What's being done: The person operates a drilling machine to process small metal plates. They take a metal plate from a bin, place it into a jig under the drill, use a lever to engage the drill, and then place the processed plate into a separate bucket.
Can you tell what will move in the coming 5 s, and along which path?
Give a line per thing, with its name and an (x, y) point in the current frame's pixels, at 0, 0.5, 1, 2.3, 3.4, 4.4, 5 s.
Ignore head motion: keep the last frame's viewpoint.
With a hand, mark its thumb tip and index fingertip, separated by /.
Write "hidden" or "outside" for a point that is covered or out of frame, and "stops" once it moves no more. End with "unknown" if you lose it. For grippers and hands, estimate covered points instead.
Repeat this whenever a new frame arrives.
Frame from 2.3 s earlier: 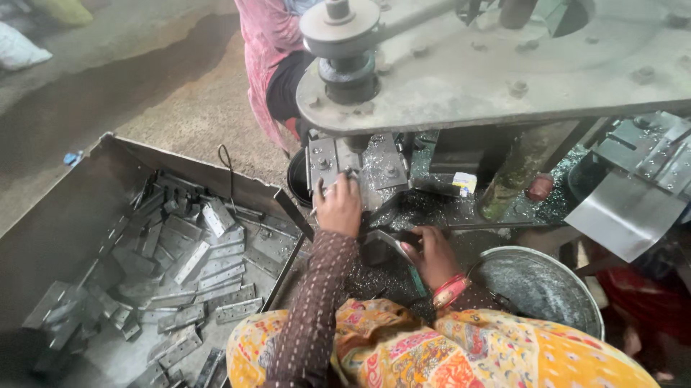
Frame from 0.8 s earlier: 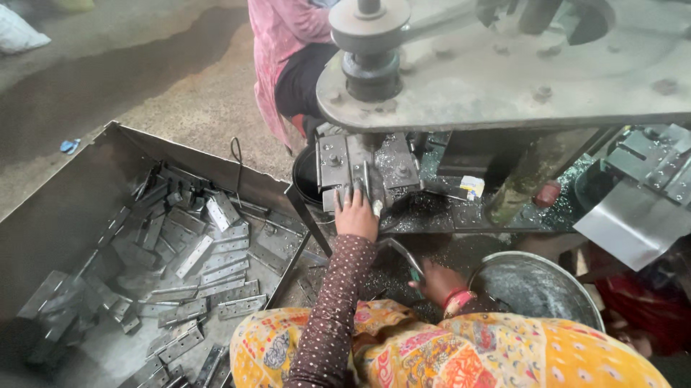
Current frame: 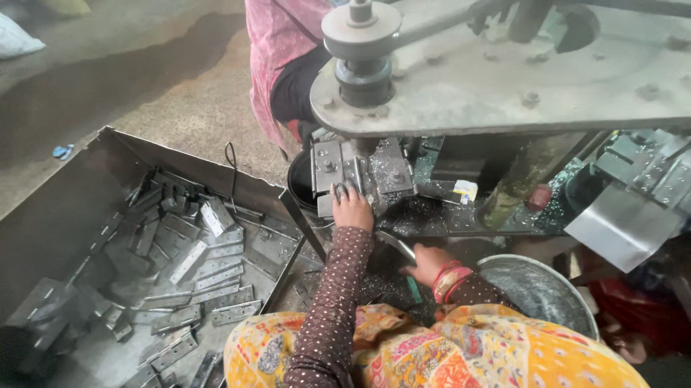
bent metal drill lever: (398, 246) (401, 247) (401, 254) (413, 247) (396, 235) (405, 239) (401, 240)
steel hinge plate: (357, 178) (358, 169) (358, 165) (357, 152) (357, 152) (357, 152) hidden
steel hinge plate: hidden hidden hidden hidden (227, 236) (371, 203) (365, 186)
left hand: (362, 201)/(355, 193) (365, 201)/(357, 188) (364, 194)/(359, 186) (341, 210)/(337, 189) (242, 239)/(235, 235) (379, 240)/(379, 222) (372, 219)/(364, 204)
right hand: (403, 271)/(418, 259) (409, 277)/(421, 266) (410, 280)/(425, 268) (415, 262)/(433, 255) (413, 245)/(420, 229) (413, 247)/(421, 233) (413, 249)/(420, 235)

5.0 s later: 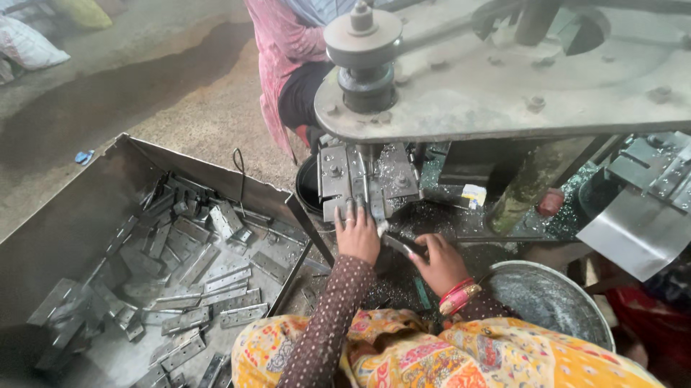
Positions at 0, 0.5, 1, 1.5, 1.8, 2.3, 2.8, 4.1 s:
bent metal drill lever: (401, 246) (407, 264) (408, 250) (406, 250) (408, 262) (407, 267) (400, 244) (406, 250)
steel hinge plate: (365, 192) (365, 187) (363, 177) (361, 172) (362, 167) (358, 164) (360, 164) hidden
left hand: (372, 224)/(365, 209) (370, 220)/(363, 210) (373, 202)/(364, 194) (369, 200)/(365, 195) (368, 199)/(366, 193) (361, 185)/(359, 183) (375, 234)/(368, 220) (377, 219)/(366, 201)
right hand: (412, 255)/(420, 241) (419, 290)/(430, 274) (417, 273)/(428, 260) (413, 278)/(427, 267) (419, 294)/(433, 284) (418, 289)/(431, 282) (407, 246)/(423, 233) (410, 261)/(423, 253)

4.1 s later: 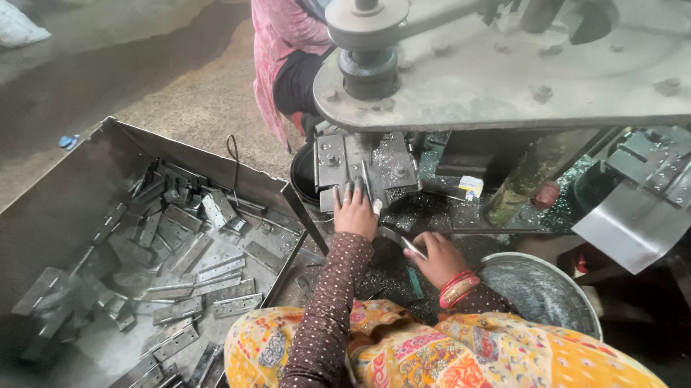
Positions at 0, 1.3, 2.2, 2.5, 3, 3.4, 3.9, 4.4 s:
bent metal drill lever: (403, 241) (406, 255) (405, 247) (406, 255) (400, 236) (401, 239) (402, 237) (405, 244)
steel hinge plate: (366, 182) (362, 168) (359, 159) (355, 154) (356, 148) stops
steel hinge plate: hidden hidden hidden hidden hidden hidden (261, 239) (257, 224)
left hand: (374, 210)/(363, 192) (367, 190)/(363, 184) (360, 185)/(358, 176) (361, 173)/(357, 166) (280, 225)/(272, 213) (269, 247)/(257, 245) (256, 245)/(251, 244) (256, 235)/(242, 225)
right hand: (407, 252)/(420, 244) (413, 279)/(427, 271) (409, 272)/(424, 266) (415, 279)/(431, 274) (413, 246)/(425, 232) (414, 248)/(424, 236) (413, 250)/(422, 237) (410, 255)/(419, 246)

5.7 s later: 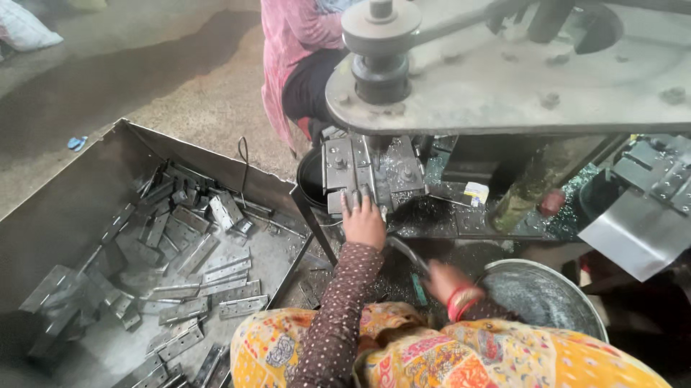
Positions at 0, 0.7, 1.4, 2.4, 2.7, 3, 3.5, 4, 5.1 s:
bent metal drill lever: (410, 254) (411, 246) (411, 267) (406, 240) (409, 240) (412, 240) (411, 258) (410, 249) (411, 246)
steel hinge plate: (371, 181) (367, 167) (362, 162) hidden hidden hidden hidden hidden hidden
steel hinge plate: hidden hidden hidden (349, 183) (354, 184) (359, 186) (368, 189) (366, 177) (368, 157)
left hand: (379, 213)/(373, 198) (371, 193)/(367, 183) (362, 180)/(361, 176) (357, 181)/(356, 178) unknown
right hand: (420, 281)/(432, 271) (416, 273)/(431, 264) (417, 290)/(431, 283) (413, 248)/(427, 240) (410, 244)/(416, 239) (414, 253)/(427, 245) (415, 274)/(429, 264) stops

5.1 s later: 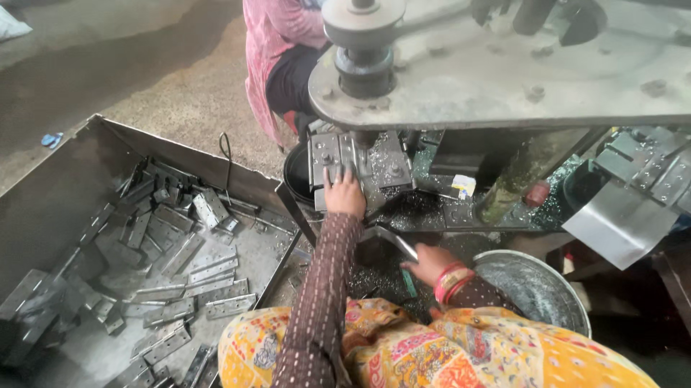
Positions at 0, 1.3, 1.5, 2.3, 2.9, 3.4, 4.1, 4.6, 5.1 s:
bent metal drill lever: (401, 245) (401, 240) (402, 242) (402, 242) (403, 247) (405, 250) (400, 250) (406, 261) (406, 260)
steel hinge plate: hidden (230, 273) (230, 273) (231, 273) (221, 262) (350, 190) (362, 182) (363, 188) (356, 169)
left hand: (355, 186)/(353, 173) (219, 276)/(221, 260) (222, 284)/(222, 269) (225, 288)/(230, 274) (217, 264)/(208, 250) (334, 198)/(333, 187) (367, 205)/(357, 193) (371, 221)/(364, 205) (364, 201)/(359, 194)
right hand: (407, 268)/(421, 261) (410, 254)/(419, 244) (409, 255)/(418, 244) (410, 258)/(419, 245) (408, 259)/(417, 247) (409, 262)/(418, 250) (410, 276)/(422, 262) (416, 286)/(426, 274) (417, 289)/(427, 278)

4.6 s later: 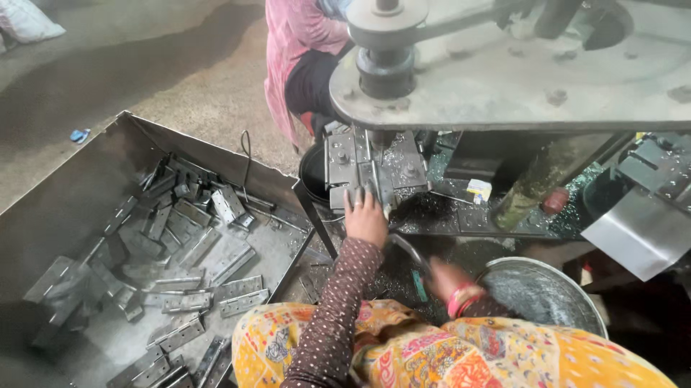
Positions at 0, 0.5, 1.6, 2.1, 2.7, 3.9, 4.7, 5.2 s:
bent metal drill lever: (412, 252) (412, 252) (412, 257) (407, 237) (401, 237) (409, 240) (414, 248) (409, 240)
steel hinge plate: (374, 178) (367, 158) (368, 153) (367, 149) hidden hidden hidden hidden
steel hinge plate: hidden hidden hidden (382, 199) (364, 180) (371, 170) (370, 155) (365, 151)
left hand: (380, 211)/(373, 196) (373, 191)/(368, 184) (366, 175)/(365, 171) (377, 220)/(372, 206) (364, 190)/(361, 176) (373, 197)/(367, 181) (376, 182)/(371, 176) (367, 176)/(365, 172)
right hand: (421, 277)/(432, 265) (423, 280)/(433, 269) (420, 282)/(432, 277) (415, 242)/(432, 229) (412, 246)/(428, 233) (416, 267)/(429, 260) stops

